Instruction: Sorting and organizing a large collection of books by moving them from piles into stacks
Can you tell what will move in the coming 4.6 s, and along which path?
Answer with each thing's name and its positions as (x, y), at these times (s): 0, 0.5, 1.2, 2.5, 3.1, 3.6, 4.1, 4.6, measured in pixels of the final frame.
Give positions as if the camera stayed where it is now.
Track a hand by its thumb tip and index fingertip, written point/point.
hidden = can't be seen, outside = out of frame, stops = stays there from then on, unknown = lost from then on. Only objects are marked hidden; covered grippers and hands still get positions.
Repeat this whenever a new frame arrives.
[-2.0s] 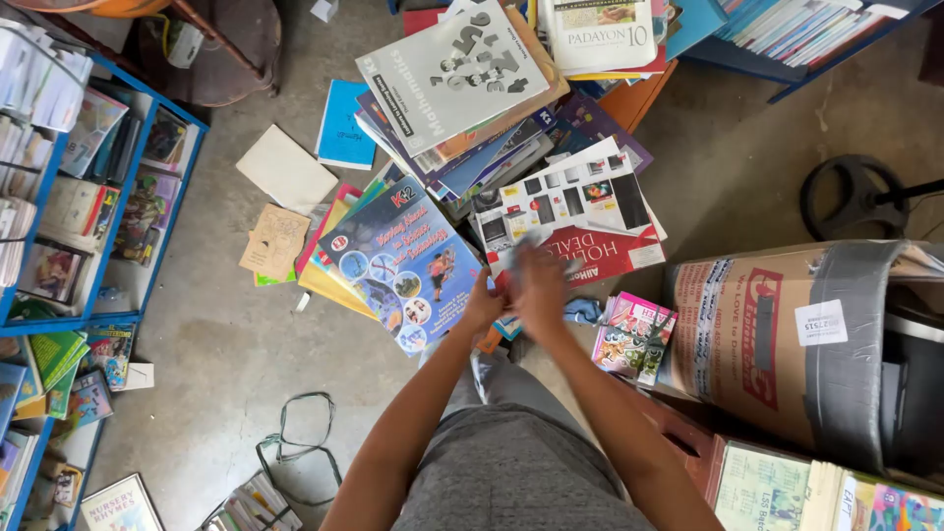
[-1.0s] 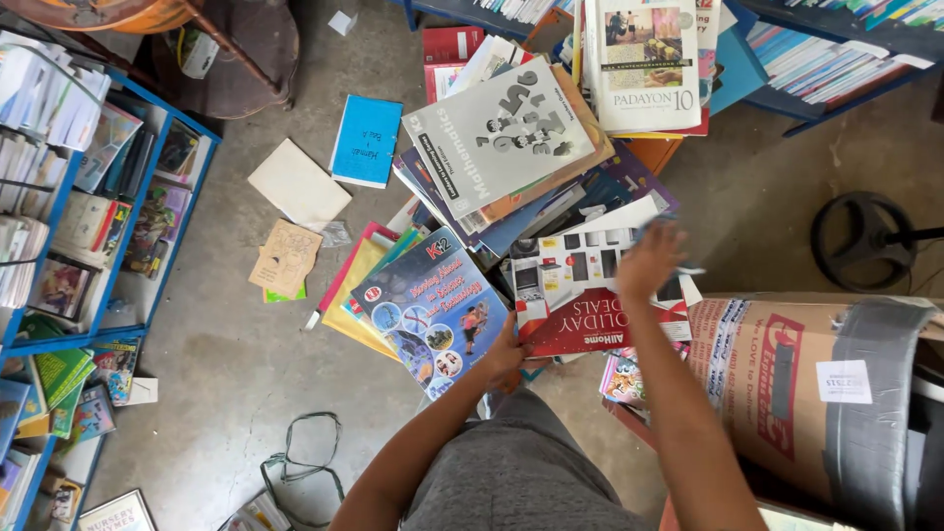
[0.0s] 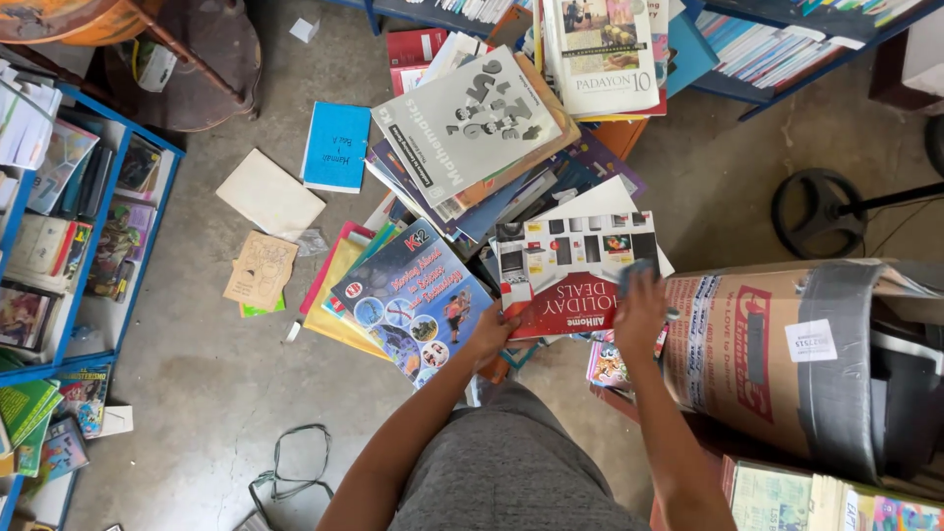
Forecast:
blue-gray wiping cloth: (637, 280) (554, 262) (629, 308) (629, 236) (559, 227) (613, 267) (592, 304) (625, 238)
left hand: (519, 317)/(515, 299) (512, 327)/(508, 302) (500, 311)/(510, 305) (534, 300)/(535, 261) (532, 282)/(534, 261) (541, 305)/(537, 261) (547, 309)/(535, 264) (533, 321)/(523, 275)
right hand: (627, 304)/(633, 270) (553, 280)/(539, 256) (631, 351)/(610, 311) (603, 243)/(611, 218) (535, 238)/(539, 211) (598, 286)/(600, 255) (583, 332)/(576, 301) (600, 244)/(608, 215)

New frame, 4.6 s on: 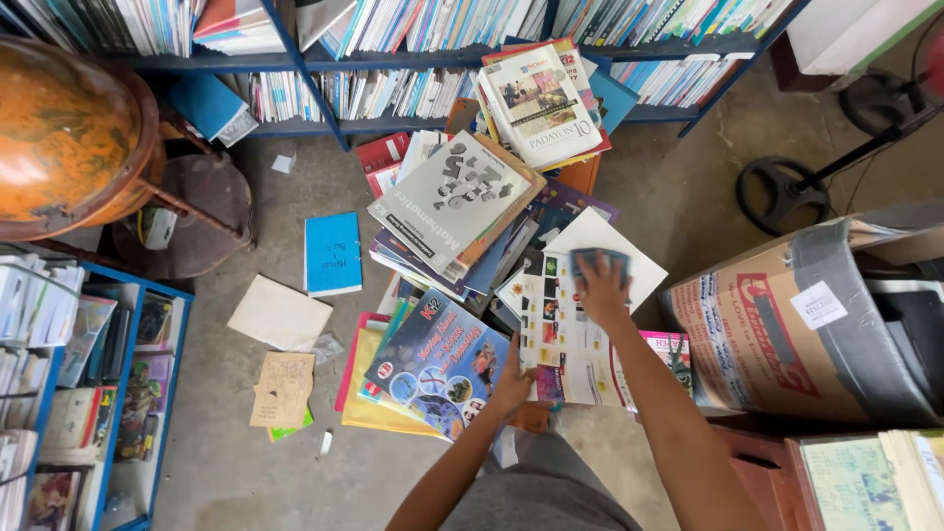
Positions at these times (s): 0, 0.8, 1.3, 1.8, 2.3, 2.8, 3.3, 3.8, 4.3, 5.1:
red and white Holiday Deals catalog: (575, 327) (732, 523) outside outside outside outside outside outside outside hidden
blue-gray wiping cloth: (599, 270) outside outside outside outside outside outside outside outside outside
left hand: (540, 370)/(518, 330) (647, 414)/(653, 430) outside outside outside outside outside outside outside outside
right hand: (578, 281)/(577, 254) outside outside outside outside outside outside outside outside outside

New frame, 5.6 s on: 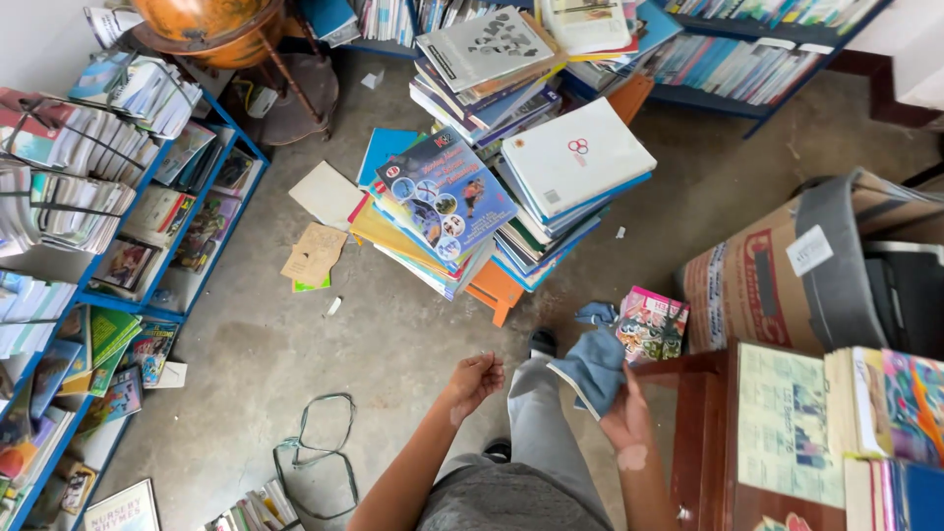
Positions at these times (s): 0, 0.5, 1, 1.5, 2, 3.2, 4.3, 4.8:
blue-gray wiping cloth: (592, 369) (605, 206) (580, 112) hidden hidden (620, 143) (493, 118) (472, 108)
book bundle with gray Mathematics cover: (485, 49) (485, 49) (485, 49) (484, 58) (500, 94) (570, 161) stops
yellow and white Math for Life book: hidden hidden hidden hidden (484, 50) (494, 70) (487, 57) (471, 54)
book bundle with pink 21st Century cover: hidden hidden hidden hidden hidden (437, 95) (434, 74) (409, 81)
left hand: (490, 352)/(500, 362) (510, 210)/(519, 227) (454, 115)/(443, 133) (464, 95)/(453, 116) (480, 127)/(470, 141) (452, 95)/(427, 105) (450, 47)/(436, 69) (428, 69)/(415, 86)
right hand: (625, 366)/(606, 361) (620, 196)/(619, 187) (592, 85)/(578, 94) (528, 58)/(530, 89) (538, 101)/(550, 118) (642, 129)/(636, 136) (486, 82)/(510, 104) (472, 81)/(492, 91)

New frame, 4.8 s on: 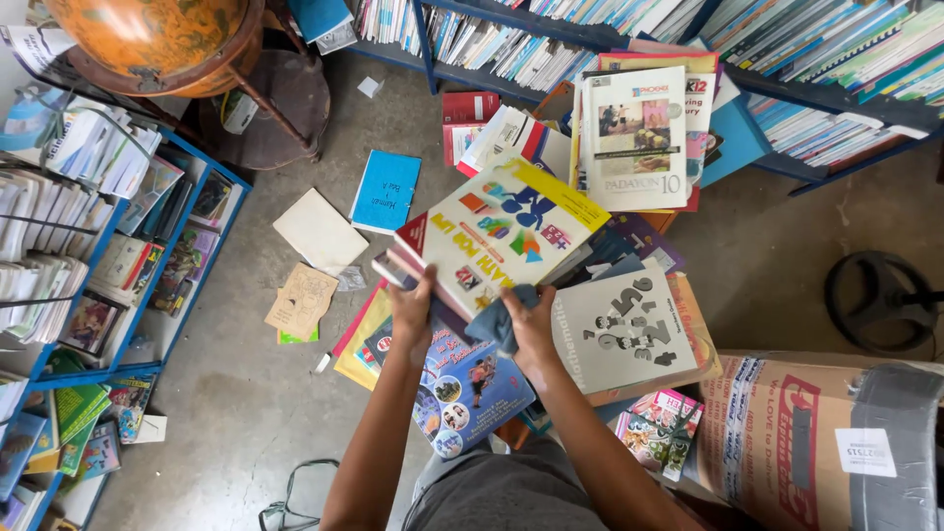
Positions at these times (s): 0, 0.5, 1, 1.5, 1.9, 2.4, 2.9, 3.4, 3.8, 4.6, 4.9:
blue-gray wiping cloth: (501, 319) (593, 425) (641, 470) (574, 371) (699, 271) (731, 295) (695, 361) (717, 405) (856, 429) (658, 260) (585, 288)
yellow and white Math for Life book: (501, 236) (634, 303) (645, 346) (637, 347) (637, 347) (637, 347) (637, 347) (637, 347) (774, 401) (648, 343) (645, 341)
book bundle with pink 21st Century cover: (413, 268) (504, 337) (539, 369) hidden hidden hidden hidden hidden (571, 350) stops
left hand: (440, 264)/(421, 267) (529, 342)/(508, 321) (558, 359)/(524, 349) (552, 372)/(545, 315) (568, 372)/(542, 310) (573, 373)/(552, 314) (636, 433)/(640, 370) (631, 411)/(656, 392) (683, 431)/(701, 387) (589, 353)/(583, 331) (589, 349)/(584, 337)
right hand: (502, 285)/(528, 286) (601, 398)/(632, 380) (642, 439)/(651, 420) (555, 391)/(561, 358) (681, 286)/(703, 259) (722, 298)/(736, 282) (694, 366)/(675, 355) (748, 392)/(740, 392) (884, 431)/(911, 408) (643, 280)/(652, 248) (587, 309)/(571, 280)

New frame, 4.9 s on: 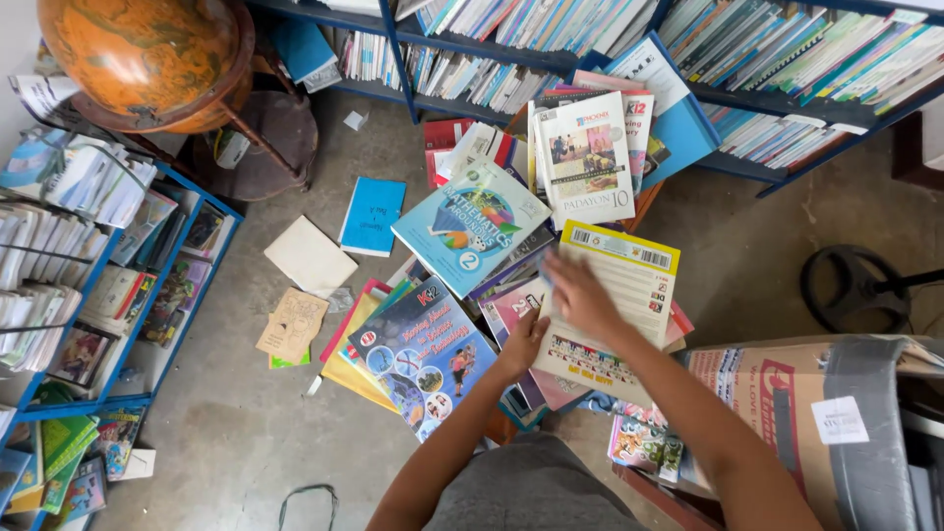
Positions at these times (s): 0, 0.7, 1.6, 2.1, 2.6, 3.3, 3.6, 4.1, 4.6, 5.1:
blue-gray wiping cloth: (552, 268) (638, 308) (652, 247) (623, 309) (566, 237) (676, 374) hidden hidden hidden hidden
yellow and white Math for Life book: (608, 311) (606, 317) (603, 317) (608, 316) (609, 314) (656, 312) (734, 477) outside outside outside
left hand: (556, 321)/(554, 314) (553, 327)/(542, 314) (542, 324)/(543, 314) (542, 321)/(548, 315) (538, 314)/(551, 313) (630, 381)/(616, 329) (617, 479)/(690, 493) outside outside outside
right hand: (555, 288)/(539, 261) (633, 337)/(632, 301) (637, 265)/(649, 236) (620, 340)/(614, 306) (553, 257)/(550, 230) (685, 361)/(694, 328) (762, 432)/(743, 409) outside outside outside

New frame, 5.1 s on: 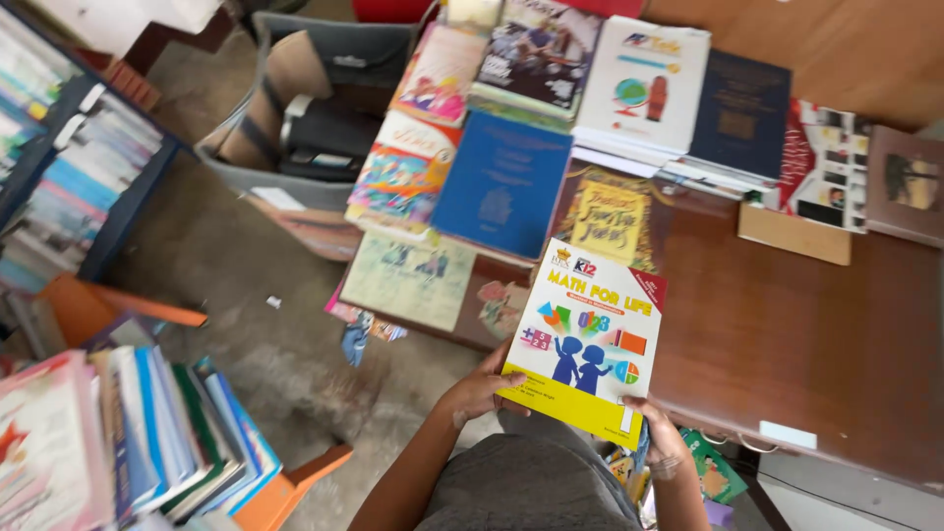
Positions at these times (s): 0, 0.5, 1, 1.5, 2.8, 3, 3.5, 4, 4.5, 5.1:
blue-gray wiping cloth: hidden (681, 334) (699, 183) (698, 128) (399, 337) (309, 371) (88, 419) (60, 389) (60, 382) (89, 365)
yellow and white Math for Life book: (584, 342) (633, 235) (655, 95) (667, 58) hidden hidden hidden hidden hidden hidden
left hand: (523, 380)/(524, 335) (577, 265)/(575, 234) (592, 157)/(596, 112) (590, 110)/(593, 95) (297, 438)/(313, 439) (226, 498)/(225, 484) (182, 472)/(120, 503) (170, 472)/(102, 513) (184, 473)/(116, 509) (186, 474)/(124, 514)
right hand: (629, 404)/(616, 387) (673, 297)/(658, 285) (685, 175)/(708, 152) (683, 149)/(681, 122) (393, 332)/(384, 324) (291, 379)/(298, 356) (112, 460)/(84, 449) (69, 399)/(26, 386) (62, 387)/(26, 382) (98, 366)/(54, 358)

